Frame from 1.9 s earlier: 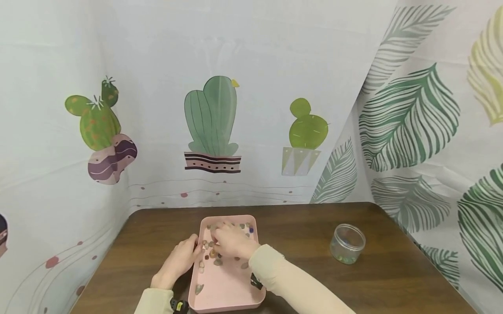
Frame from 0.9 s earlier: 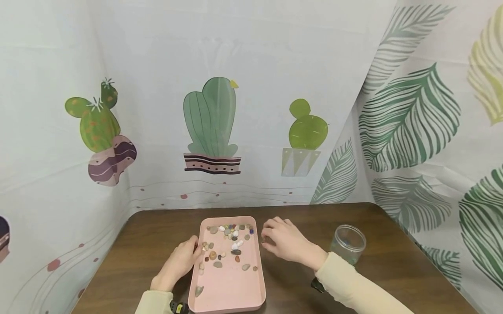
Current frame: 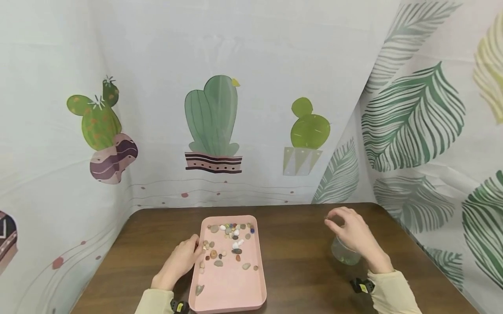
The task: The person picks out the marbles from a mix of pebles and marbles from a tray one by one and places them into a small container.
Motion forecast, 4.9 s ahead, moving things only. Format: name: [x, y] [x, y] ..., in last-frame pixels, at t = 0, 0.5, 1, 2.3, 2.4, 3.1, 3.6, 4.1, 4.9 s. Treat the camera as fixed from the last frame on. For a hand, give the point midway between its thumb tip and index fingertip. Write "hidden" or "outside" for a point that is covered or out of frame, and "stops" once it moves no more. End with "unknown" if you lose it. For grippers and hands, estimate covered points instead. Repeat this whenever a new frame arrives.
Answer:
pale glass marble: [326, 219] [344, 226] [348, 235] [346, 236] [346, 236] hidden hidden hidden hidden
right hand: [328, 222] [347, 229] [351, 238] [347, 238] [347, 238] [348, 231] [303, 224] [263, 227] [254, 231]

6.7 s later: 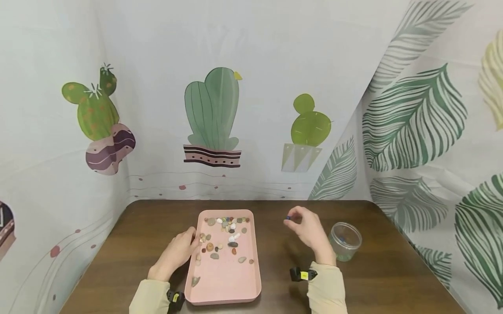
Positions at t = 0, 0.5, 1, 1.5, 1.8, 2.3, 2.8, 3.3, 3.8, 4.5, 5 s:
dark blue marble: [288, 218] [317, 217] [337, 219] [347, 224] [347, 227] [343, 231] [343, 230] hidden hidden hidden hidden
right hand: [289, 221] [317, 219] [339, 221] [349, 226] [348, 229] [344, 233] [343, 233] [346, 229] [344, 215] [272, 222] [251, 222]

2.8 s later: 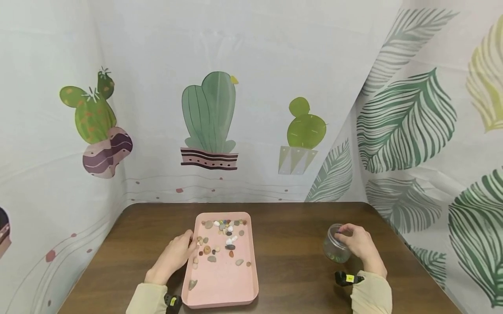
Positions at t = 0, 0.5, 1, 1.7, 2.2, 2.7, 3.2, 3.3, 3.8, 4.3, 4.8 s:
amber glass marble: hidden [245, 223] [245, 223] [245, 223] [245, 223] [245, 222] [245, 222] [245, 222] [247, 222] [261, 219] [286, 216]
right hand: [339, 234] [342, 230] [340, 216] [269, 223] [248, 224] [247, 225] [247, 226] [248, 226] [249, 225] [263, 221] [288, 217]

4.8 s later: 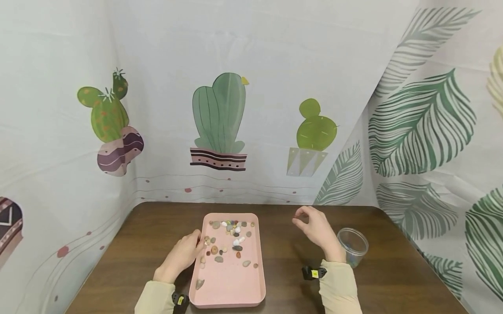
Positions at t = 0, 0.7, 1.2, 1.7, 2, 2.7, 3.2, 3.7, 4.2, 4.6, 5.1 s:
amber glass marble: [295, 218] [331, 216] [357, 227] [350, 236] [349, 238] [345, 238] hidden hidden hidden hidden hidden
right hand: [297, 220] [335, 217] [362, 228] [354, 238] [352, 240] [349, 241] [353, 235] [345, 217] [292, 220] [262, 227] [254, 223]

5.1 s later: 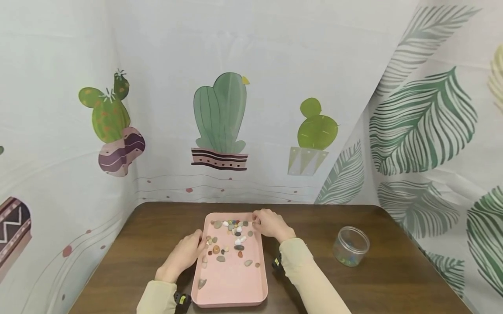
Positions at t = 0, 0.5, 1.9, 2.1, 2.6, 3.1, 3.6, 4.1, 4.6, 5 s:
yellow-green glass marble: [254, 223] hidden [266, 218] [272, 220] [292, 229] [325, 226] [347, 230] [351, 234] [349, 235] hidden

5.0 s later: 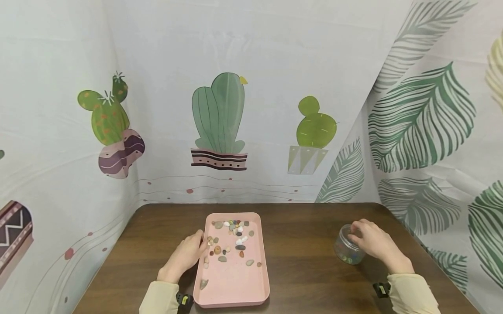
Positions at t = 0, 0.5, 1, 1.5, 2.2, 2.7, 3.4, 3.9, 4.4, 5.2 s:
red glass marble: [238, 222] [238, 222] [238, 222] [238, 222] [238, 222] [237, 221] [238, 220] [245, 217] [267, 218] [322, 225]
right hand: [353, 236] [332, 223] [285, 221] [248, 232] [242, 223] [241, 224] [240, 223] [247, 219] [268, 221] [325, 228]

